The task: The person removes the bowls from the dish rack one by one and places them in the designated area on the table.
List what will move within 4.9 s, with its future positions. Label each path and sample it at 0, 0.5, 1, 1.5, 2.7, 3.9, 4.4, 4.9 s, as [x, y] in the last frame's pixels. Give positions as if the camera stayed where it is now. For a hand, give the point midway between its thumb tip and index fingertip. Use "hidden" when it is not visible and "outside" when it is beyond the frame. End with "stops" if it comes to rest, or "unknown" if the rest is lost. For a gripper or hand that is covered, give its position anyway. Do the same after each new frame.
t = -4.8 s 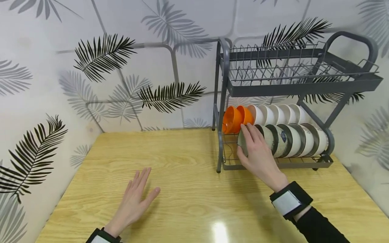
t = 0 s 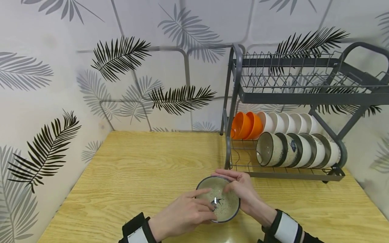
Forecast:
grey-green ceramic bowl with blue motif: [218, 199] [200, 186] [178, 170] [171, 155] [169, 147] stops
left hand: [213, 213] [197, 198] [183, 181] [179, 164] [178, 155] [179, 154] [182, 159] [184, 161]
right hand: [217, 176] [220, 169] [226, 173] [228, 175] [249, 168] [257, 152] [257, 147] [256, 142]

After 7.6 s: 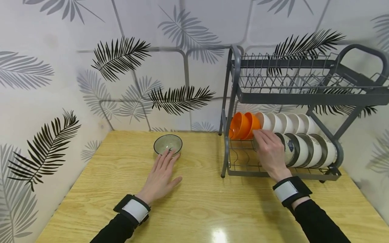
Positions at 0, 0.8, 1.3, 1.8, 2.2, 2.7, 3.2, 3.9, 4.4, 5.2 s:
grey-green ceramic bowl with blue motif: [264, 147] [262, 148] [261, 148] [258, 152] [256, 158] [251, 165] [242, 172] [232, 182] [226, 188] [220, 190]
left hand: [182, 162] [183, 163] [184, 164] [187, 164] [192, 165] [200, 168] [213, 178] [223, 190] [226, 198] [222, 205]
right hand: [252, 133] [265, 133] [269, 134] [265, 139] [261, 143] [253, 150] [244, 154] [233, 162] [226, 166] [222, 169]

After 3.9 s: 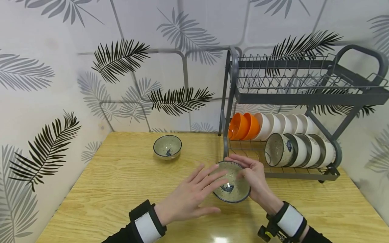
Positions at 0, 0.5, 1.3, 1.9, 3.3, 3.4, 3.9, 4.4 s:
grey-green ceramic bowl with blue motif: [231, 182] [224, 188] [219, 190] [219, 191] [206, 182] [201, 180] [188, 168] [176, 157]
left hand: [222, 190] [225, 197] [221, 205] [221, 207] [210, 197] [207, 193] [196, 180] [185, 167]
right hand: [232, 162] [225, 166] [221, 169] [221, 169] [225, 166] [226, 167] [227, 176] [234, 180]

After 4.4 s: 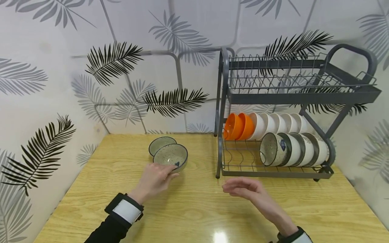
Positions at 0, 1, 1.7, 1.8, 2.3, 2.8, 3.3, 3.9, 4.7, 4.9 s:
grey-green ceramic bowl with blue motif: [171, 158] [161, 142] stops
left hand: [180, 168] [170, 153] [173, 152] [173, 152] [173, 152] [173, 152] [175, 151] [177, 151] [181, 156] [182, 156]
right hand: [228, 180] [238, 177] [238, 177] [238, 177] [240, 176] [255, 168] [263, 162] [260, 159] [262, 151] [262, 149]

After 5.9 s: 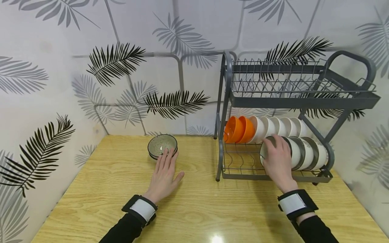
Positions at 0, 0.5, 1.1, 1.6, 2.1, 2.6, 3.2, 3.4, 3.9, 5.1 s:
grey-green ceramic bowl with blue motif: [274, 153] [273, 153] [271, 151] [269, 152] [271, 151] [267, 152] [262, 155] [260, 157] [257, 162] [240, 180]
left hand: [183, 159] [184, 160] [184, 161] [182, 162] [182, 163] [184, 165] [188, 167] [190, 168] [196, 171] [218, 186]
right hand: [262, 146] [262, 142] [258, 139] [256, 139] [259, 138] [263, 139] [268, 142] [267, 144] [260, 148] [237, 163]

